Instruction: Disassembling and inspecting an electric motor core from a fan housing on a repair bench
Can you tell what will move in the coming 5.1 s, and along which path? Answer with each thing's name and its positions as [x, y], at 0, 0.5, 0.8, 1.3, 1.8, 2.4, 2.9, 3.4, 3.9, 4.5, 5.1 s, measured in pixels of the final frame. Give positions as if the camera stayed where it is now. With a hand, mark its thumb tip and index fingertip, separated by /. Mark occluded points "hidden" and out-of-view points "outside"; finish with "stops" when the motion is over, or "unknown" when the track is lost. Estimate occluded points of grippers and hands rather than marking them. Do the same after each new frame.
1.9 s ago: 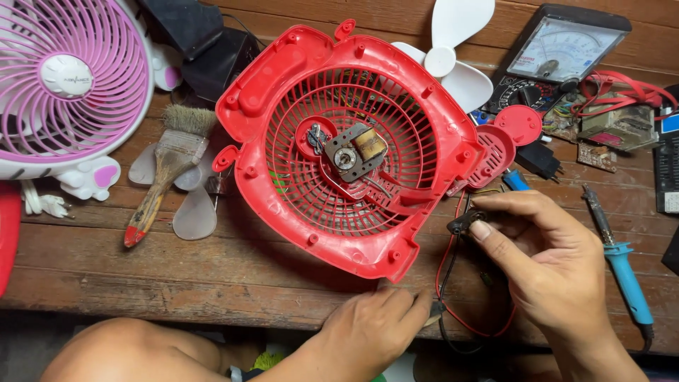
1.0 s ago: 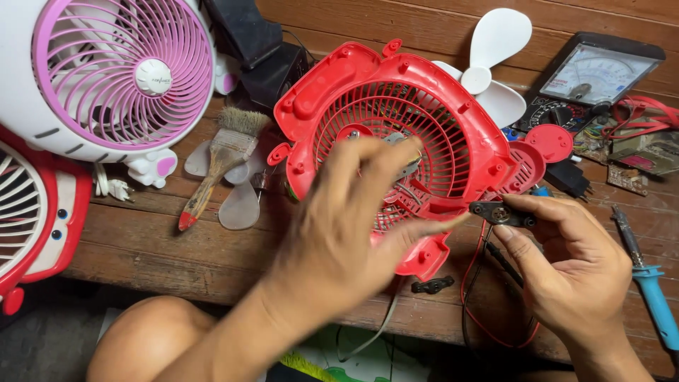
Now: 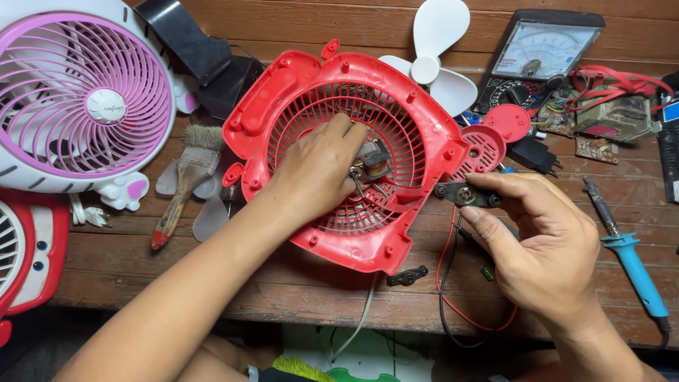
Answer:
motor stator with coil: [369, 161] [374, 164] [379, 193] [379, 201] [378, 201] [376, 195] [378, 193] [378, 191] [380, 192] [380, 194] [386, 202]
metal rotor with shaft: [354, 164] [368, 165] [377, 174] [392, 190] [388, 191] [387, 183] [385, 182] [383, 179] [387, 179] [388, 182] [390, 186]
black bearing bracket: [466, 194] [462, 194] [433, 168] [420, 149] [409, 155] [382, 173] [380, 176] [379, 173] [380, 174] [382, 178] [383, 179]
left hand: [340, 179]/[351, 152] [386, 182]/[355, 153] [395, 194]/[391, 170] [376, 188]/[386, 178] [372, 185]/[386, 173] [369, 178]/[379, 157] [365, 178]/[374, 158] [363, 176]/[371, 158] [365, 180]/[368, 159] [359, 178]/[372, 167] [374, 191]/[366, 182]
right hand: [469, 206]/[475, 177] [460, 210]/[469, 176] [447, 179]/[444, 163] [434, 163]/[427, 145] [422, 166]/[414, 151] [399, 192]/[397, 175] [401, 188]/[390, 174] [404, 191]/[389, 172] [375, 211]/[386, 172] [386, 203]/[386, 175] [386, 211]/[387, 176]

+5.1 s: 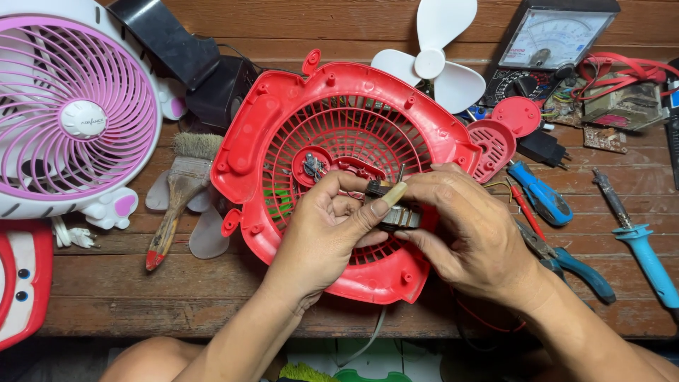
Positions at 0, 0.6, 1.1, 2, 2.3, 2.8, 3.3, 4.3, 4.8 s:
right hand: [400, 229]/[399, 192] [426, 205]/[416, 179] [435, 202]/[408, 200] [427, 199]/[407, 198] [424, 199]/[406, 197] [432, 198]/[402, 198] [439, 192]/[426, 179] [407, 235]/[407, 190] [395, 249]/[411, 182]

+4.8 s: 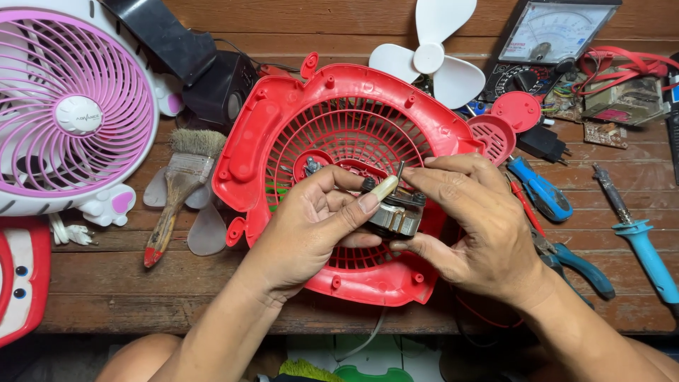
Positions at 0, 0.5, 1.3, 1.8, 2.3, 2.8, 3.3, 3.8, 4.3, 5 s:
motor stator with coil: [395, 218] [390, 216] [391, 204] [389, 198] [385, 200] [386, 210] [398, 224] [402, 232] stops
metal rotor with shaft: [397, 199] [390, 197] [394, 188] [403, 189] [399, 192] [403, 208] [413, 223] [417, 230] stops
black bearing bracket: [394, 194] [391, 193] [395, 183] [412, 185] [407, 189] [408, 208] [418, 223] [419, 230] stops
left hand: [371, 202]/[366, 193] [366, 199]/[365, 190] [359, 183]/[368, 163] [420, 233]/[379, 157] [421, 236]/[383, 165] [404, 252]/[381, 167] [404, 267]/[393, 183] [404, 267]/[398, 187] [406, 267]/[401, 191] [402, 265]/[392, 189]
right hand: [394, 244]/[410, 176] [405, 221]/[407, 185] [402, 226]/[414, 187] [402, 236]/[425, 194] [408, 217]/[414, 202] [448, 243]/[448, 196] [423, 267]/[437, 181] [415, 267]/[428, 200] stops

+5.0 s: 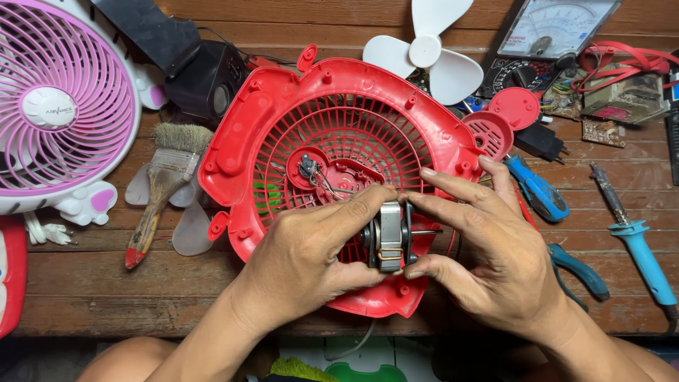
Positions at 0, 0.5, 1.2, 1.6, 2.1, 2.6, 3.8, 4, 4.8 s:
motor stator with coil: [389, 237] [389, 235] [389, 236] [394, 240] [388, 233] [389, 234] [337, 172] [348, 174] [362, 182]
metal rotor with shaft: [406, 235] [406, 233] [406, 234] [411, 239] [405, 233] [409, 233] [454, 206] [451, 211] [488, 250]
black bearing bracket: [408, 233] [408, 232] [408, 233] [413, 238] [409, 233] [424, 234] [478, 211] [474, 215] [514, 256]
left hand: [394, 270]/[384, 192] [391, 269]/[384, 191] [391, 270]/[393, 189] [390, 271]/[393, 199] [389, 275]/[385, 187] [389, 271]/[383, 192] [369, 190]/[342, 168] [376, 191]/[328, 167] [404, 210]/[377, 155]
right hand: [406, 271]/[418, 202] [406, 270]/[418, 199] [402, 280]/[420, 192] [417, 259]/[417, 189] [409, 279]/[408, 196] [411, 270]/[419, 198] [461, 256]/[485, 168] [459, 259]/[484, 173] [490, 294]/[525, 217]

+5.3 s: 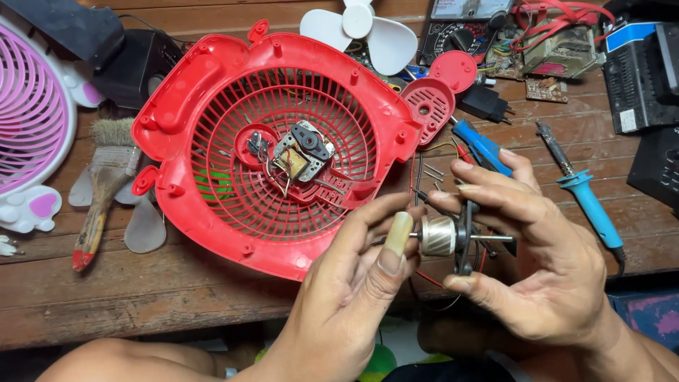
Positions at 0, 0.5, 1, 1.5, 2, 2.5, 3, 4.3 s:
red plastic fan housing: [278, 154] [278, 154] [268, 152] [243, 143] stops
metal rotor with shaft: [438, 237] [400, 278] [401, 303] [353, 242] stops
black bearing bracket: [465, 238] [419, 282] [412, 307] [361, 240] [367, 237] stops
black bearing bracket: [371, 248] [371, 248] [371, 248] [371, 248] [392, 232] [414, 215] [402, 225] [384, 232]
left hand: [401, 258]/[411, 198] [395, 277]/[417, 247] [397, 291]/[413, 276] [346, 241]/[355, 225] [346, 236]/[359, 214] [357, 249]/[359, 225] [363, 253]/[365, 227] [355, 246]/[361, 224]
right hand: [445, 283]/[471, 192] [481, 183]/[454, 175] [368, 192]/[355, 173] [389, 189]/[374, 178] [376, 250]/[381, 232] [419, 234]/[419, 206] [410, 248]/[398, 219] [395, 257]/[388, 223]

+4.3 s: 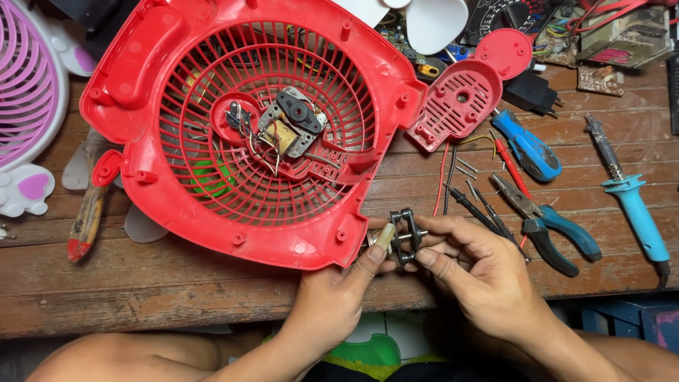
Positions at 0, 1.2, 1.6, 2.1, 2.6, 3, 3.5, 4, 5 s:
metal rotor with shaft: [381, 240] [395, 254] [391, 249] [391, 251] [400, 222] [416, 214] [421, 215] [401, 214] [412, 221]
black bearing bracket: [397, 238] [399, 239] [393, 238] [407, 240] [411, 216] [431, 213] [436, 213] [509, 205] [459, 215]
black bearing bracket: [413, 232] [406, 225] [407, 228] [424, 234] [464, 202] [498, 212] [488, 211] [558, 205] [498, 225]
left hand: [381, 247]/[387, 222] [398, 270]/[390, 244] [387, 258]/[382, 237] [401, 260]/[394, 242] [394, 217]/[399, 205] [409, 214]/[417, 201] [409, 215]/[419, 201] [386, 208]/[406, 205] [411, 225]/[413, 205]
right hand: [422, 259]/[416, 222] [431, 250]/[428, 224] [417, 268]/[425, 225] [426, 253]/[423, 215] [453, 222]/[451, 182] [448, 231]/[447, 174] [420, 254]/[441, 186] [475, 231]/[535, 180] [440, 248]/[464, 187]

